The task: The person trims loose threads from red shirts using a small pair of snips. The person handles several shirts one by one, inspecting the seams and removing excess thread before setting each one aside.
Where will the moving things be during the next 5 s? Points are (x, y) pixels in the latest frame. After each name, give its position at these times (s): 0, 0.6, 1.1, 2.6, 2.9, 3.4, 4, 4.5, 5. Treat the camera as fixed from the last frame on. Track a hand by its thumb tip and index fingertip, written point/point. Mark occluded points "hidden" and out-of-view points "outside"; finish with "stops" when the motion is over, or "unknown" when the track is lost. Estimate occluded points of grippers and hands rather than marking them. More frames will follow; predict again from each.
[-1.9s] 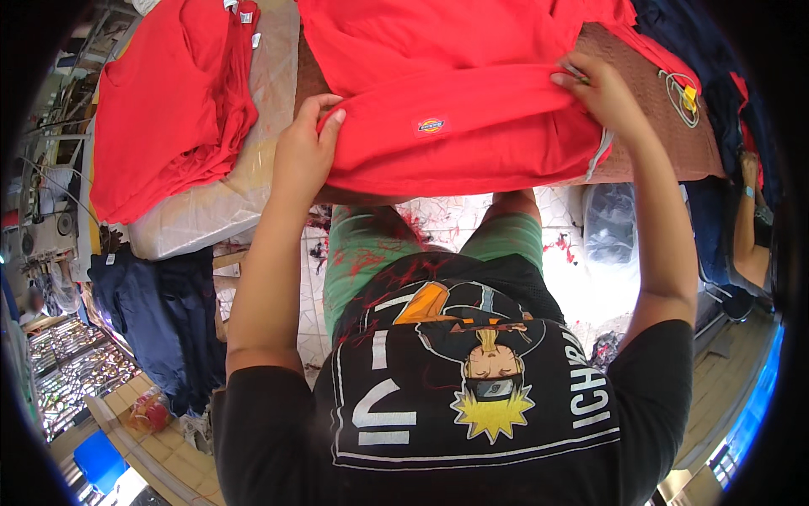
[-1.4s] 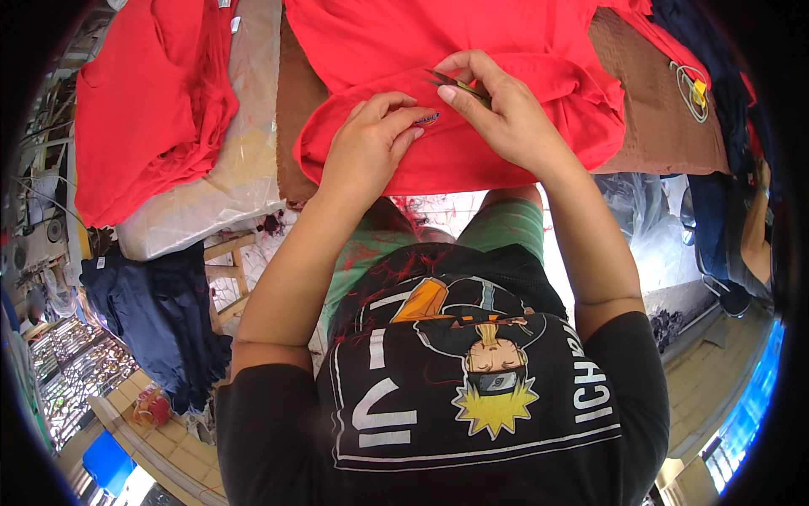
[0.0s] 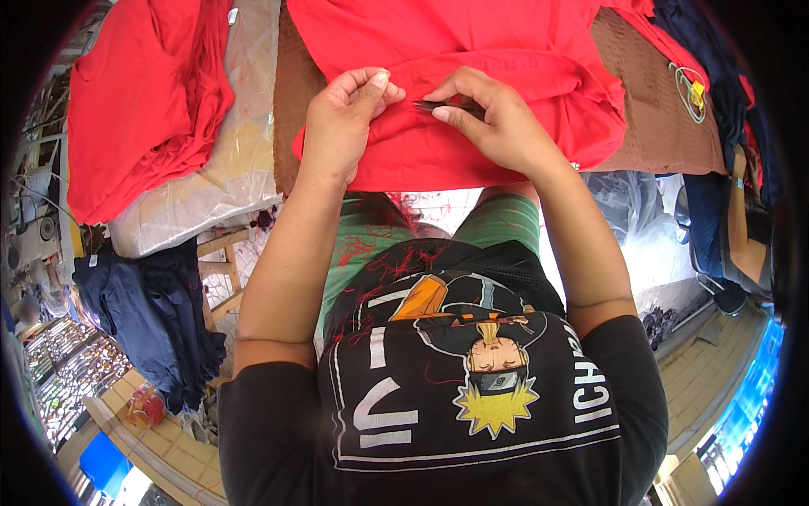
red long-sleeved shirt: (455, 57) (445, 37) (445, 37) (445, 37) (445, 37) (445, 37) (445, 37) (444, 24) outside
small thread snips: (449, 108) (466, 82) (473, 81) (482, 71) (482, 69) (482, 71) (493, 69) (588, 38) (652, 29)
left hand: (382, 74)/(387, 75) (330, 83)/(316, 68) (263, 227)/(259, 217) (172, 293)/(154, 298) (288, 84)/(267, 74) (253, 301)/(246, 286) (232, 262)/(201, 245) (162, 88)/(175, 86) (353, 101)/(308, 49)
right hand: (437, 114)/(437, 104) (451, 84)/(452, 73) (456, 87)/(456, 72) (464, 74)/(457, 61) (462, 70)/(458, 60) (463, 72)/(457, 61) (483, 64)/(473, 52) unknown

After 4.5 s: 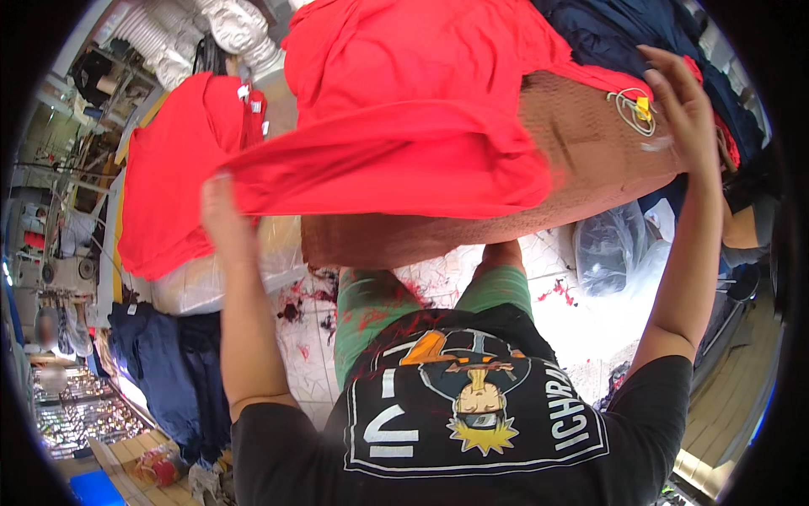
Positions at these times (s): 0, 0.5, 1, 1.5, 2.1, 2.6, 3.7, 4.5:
red long-sleeved shirt: (404, 133) (360, 99) (364, 93) (413, 180) (386, 179) (382, 182) (391, 174) (397, 175)
small thread snips: (511, 110) (564, 74) (537, 50) (570, 168) (526, 210) (501, 228) (527, 199) (536, 220)
left hand: (223, 176)/(230, 176) (353, 195)/(321, 160) (278, 196)/(269, 187) (365, 214)/(357, 176) (479, 200)/(476, 200) (477, 198)/(476, 199) (500, 201)/(503, 189) (504, 221)/(504, 202)
right hand: (653, 71)/(645, 48) (545, 70)/(543, 65) (508, 47)/(517, 46) (543, 174)/(538, 169) (514, 210)/(519, 202) (493, 232)/(498, 229) (508, 201)/(509, 200) (516, 215)/(518, 212)

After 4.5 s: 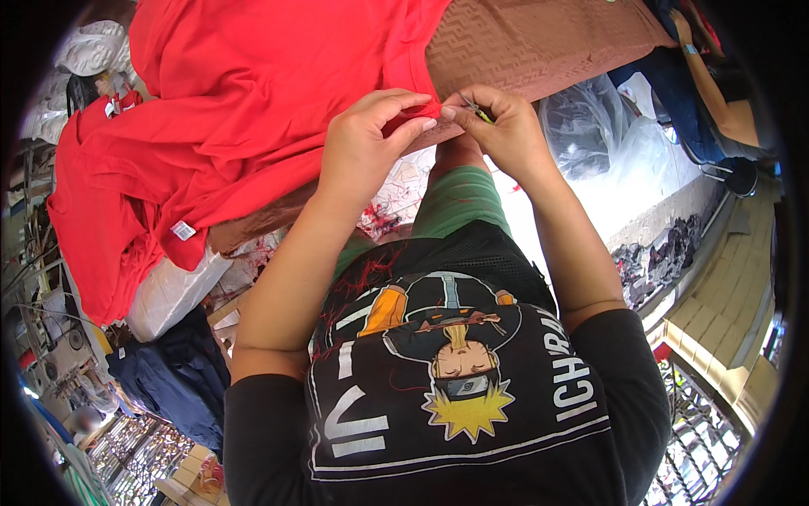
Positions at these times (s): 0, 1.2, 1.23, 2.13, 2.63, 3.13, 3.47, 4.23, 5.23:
red long-sleeved shirt: (272, 114) (268, 127) (268, 128) (267, 128) (266, 127) (268, 125) (269, 129) (239, 90) (239, 90)
small thread snips: (477, 111) (488, 107) (487, 107) (460, 106) (476, 101) (470, 98) (476, 106) (522, 95) (483, 130)
left hand: (427, 123)/(422, 99) (438, 103)/(436, 107) (437, 103)/(436, 107) (429, 96)/(427, 92) (433, 107)/(431, 103) (442, 116)/(436, 110) (435, 102)/(435, 101) (397, 154)/(378, 154) (414, 167)/(412, 143)
right hand: (445, 112)/(449, 105) (482, 113)/(479, 101) (480, 114)/(478, 103) (441, 123)/(440, 108) (447, 107)/(450, 101) (444, 101)/(453, 94) (477, 107)/(480, 98) (502, 105)/(504, 89) (463, 139)/(445, 114)

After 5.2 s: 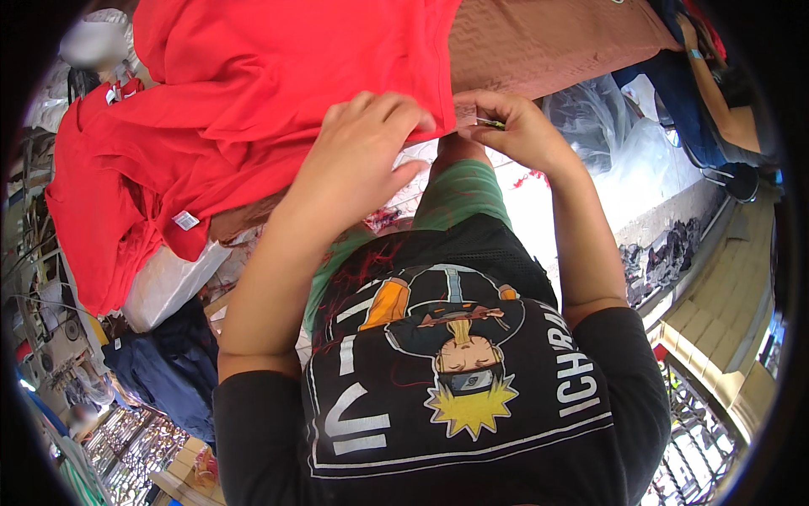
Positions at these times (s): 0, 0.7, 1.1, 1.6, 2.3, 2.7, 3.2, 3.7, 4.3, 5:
red long-sleeved shirt: (272, 114) (261, 100) (260, 97) (262, 98) (262, 97) (261, 98) (258, 100) (260, 94) (262, 91) (244, 104)
small thread snips: (488, 123) (459, 74) (458, 71) (465, 103) (494, 80) (455, 92) (438, 98) (502, 75) (436, 92) hidden
left hand: (418, 157)/(417, 133) (398, 105)/(407, 88) (399, 94)/(403, 87) (396, 95)/(406, 76) (414, 91)/(405, 73) (396, 86)/(392, 78) (401, 91)/(401, 85) (427, 77)/(395, 81) (390, 78)/(388, 79) (289, 110)/(292, 97)
right hand: (468, 131)/(450, 106) (418, 77)/(445, 101) (420, 77)/(439, 101) (421, 99)/(429, 85) (447, 80)/(458, 74) (449, 102)/(454, 81) (445, 107)/(447, 91) (477, 90)/(484, 84) (416, 101)/(427, 116) unknown

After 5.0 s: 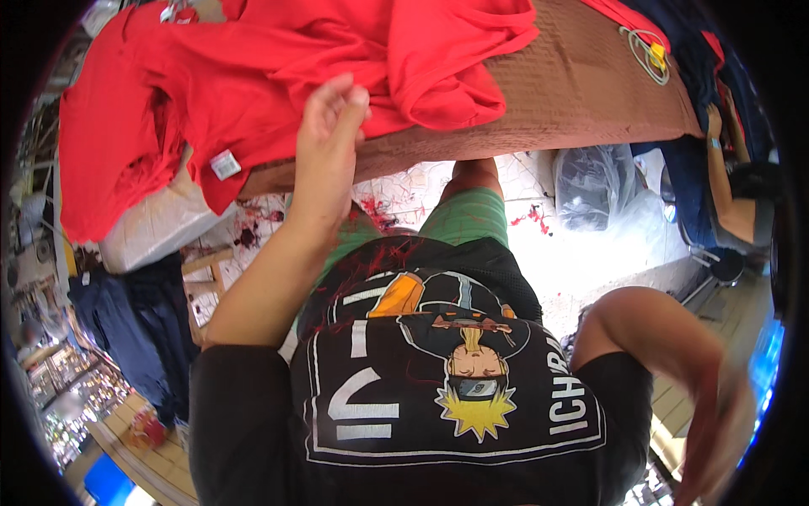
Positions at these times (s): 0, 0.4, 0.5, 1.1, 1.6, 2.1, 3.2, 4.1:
red long-sleeved shirt: (316, 70) (299, 86) (305, 79) (314, 78) (336, 78) (336, 78) (341, 66) (343, 73)
small thread snips: hidden hidden hidden hidden (582, 160) (480, 134) (510, 100) (489, 127)
left hand: (361, 91)/(361, 80) (471, 88)/(477, 73) (471, 80)/(476, 65) (468, 64)/(460, 61) (435, 160)/(440, 154) (440, 189)/(443, 186) (460, 114)/(464, 97) (470, 127)/(464, 119)

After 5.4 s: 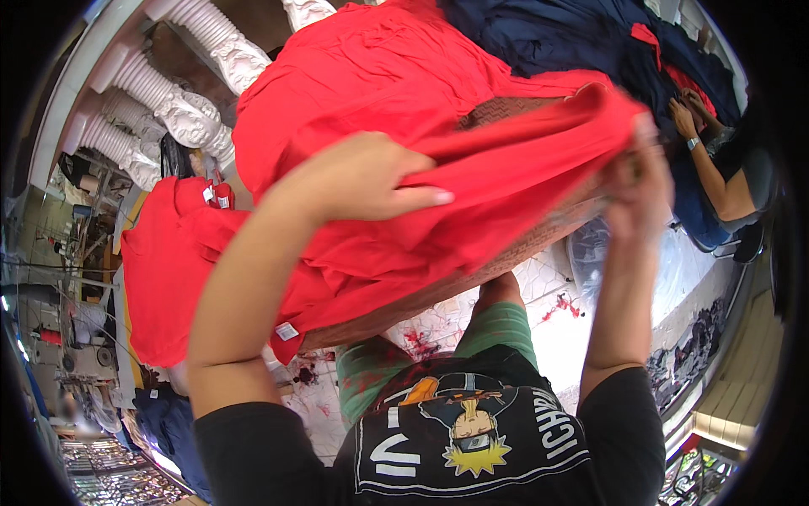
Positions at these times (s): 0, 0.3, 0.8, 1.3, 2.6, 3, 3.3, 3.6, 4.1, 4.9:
red long-sleeved shirt: (423, 221) (363, 147) (383, 215) (385, 209) (390, 217) (398, 207) (409, 209) (413, 200) (403, 203) (392, 225)
small thread snips: hidden hidden (577, 198) (523, 217) (457, 233) (519, 241) (575, 217) (540, 201) (497, 215) (509, 215)
left hand: (434, 195)/(398, 180) (180, 79)/(147, 59) (369, 354)/(362, 314) (421, 231)/(418, 210) (438, 225)/(438, 227) (446, 242)/(446, 245) (426, 239)/(430, 223) (424, 226)/(420, 211) (461, 203)/(460, 204) (297, 273)/(325, 261)

